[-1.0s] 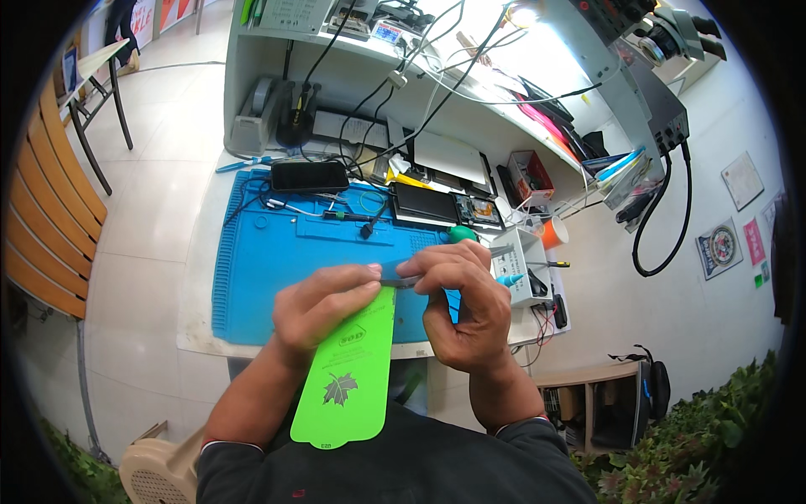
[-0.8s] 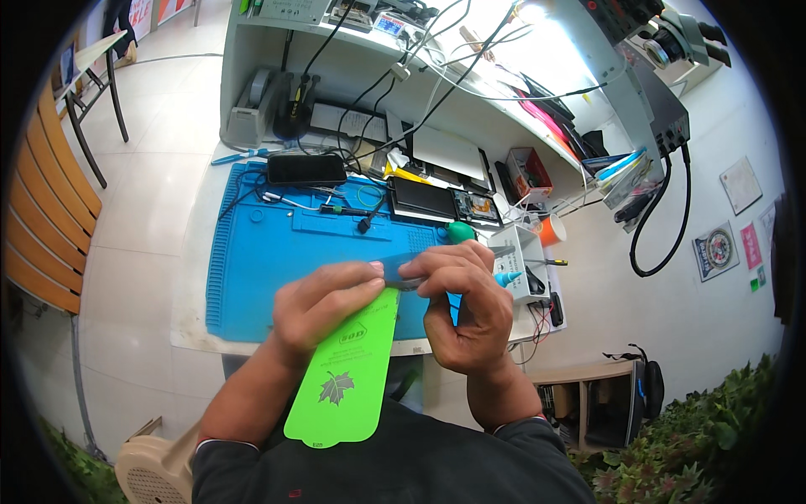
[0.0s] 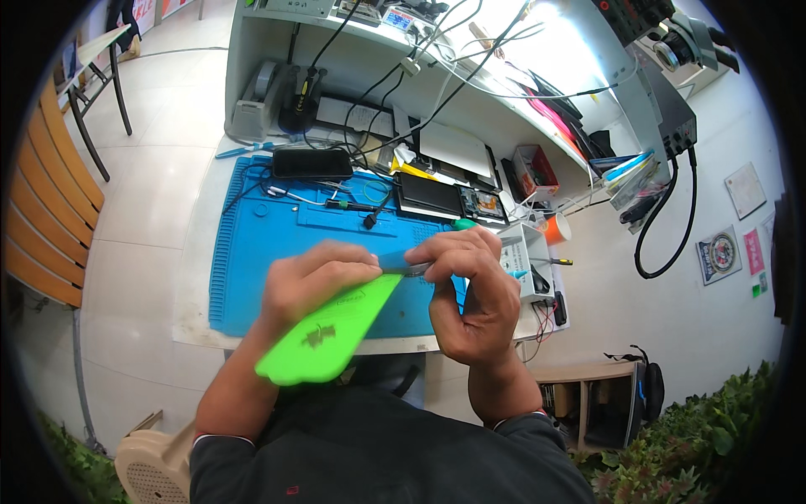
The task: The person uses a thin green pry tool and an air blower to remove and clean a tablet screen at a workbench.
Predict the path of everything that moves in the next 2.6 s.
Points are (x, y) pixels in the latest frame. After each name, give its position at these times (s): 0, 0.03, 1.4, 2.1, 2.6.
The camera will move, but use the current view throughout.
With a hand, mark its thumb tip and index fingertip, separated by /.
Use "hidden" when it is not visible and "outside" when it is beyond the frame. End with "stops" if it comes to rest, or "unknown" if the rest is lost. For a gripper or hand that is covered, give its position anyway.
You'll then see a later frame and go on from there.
thin green pry card: (327, 331) (322, 321) (302, 214) (297, 235) (297, 238)
dark gray tablet: (395, 263) (394, 263) (407, 216) (400, 218) (400, 217)
left hand: (374, 285)/(372, 273) (371, 282)/(369, 272) (331, 245)/(329, 217) (320, 262)/(313, 244) (320, 264)/(314, 243)
right hand: (448, 287)/(434, 275) (446, 284)/(433, 272) (371, 184)/(396, 184) (372, 183)/(392, 182) (388, 173)/(393, 178)

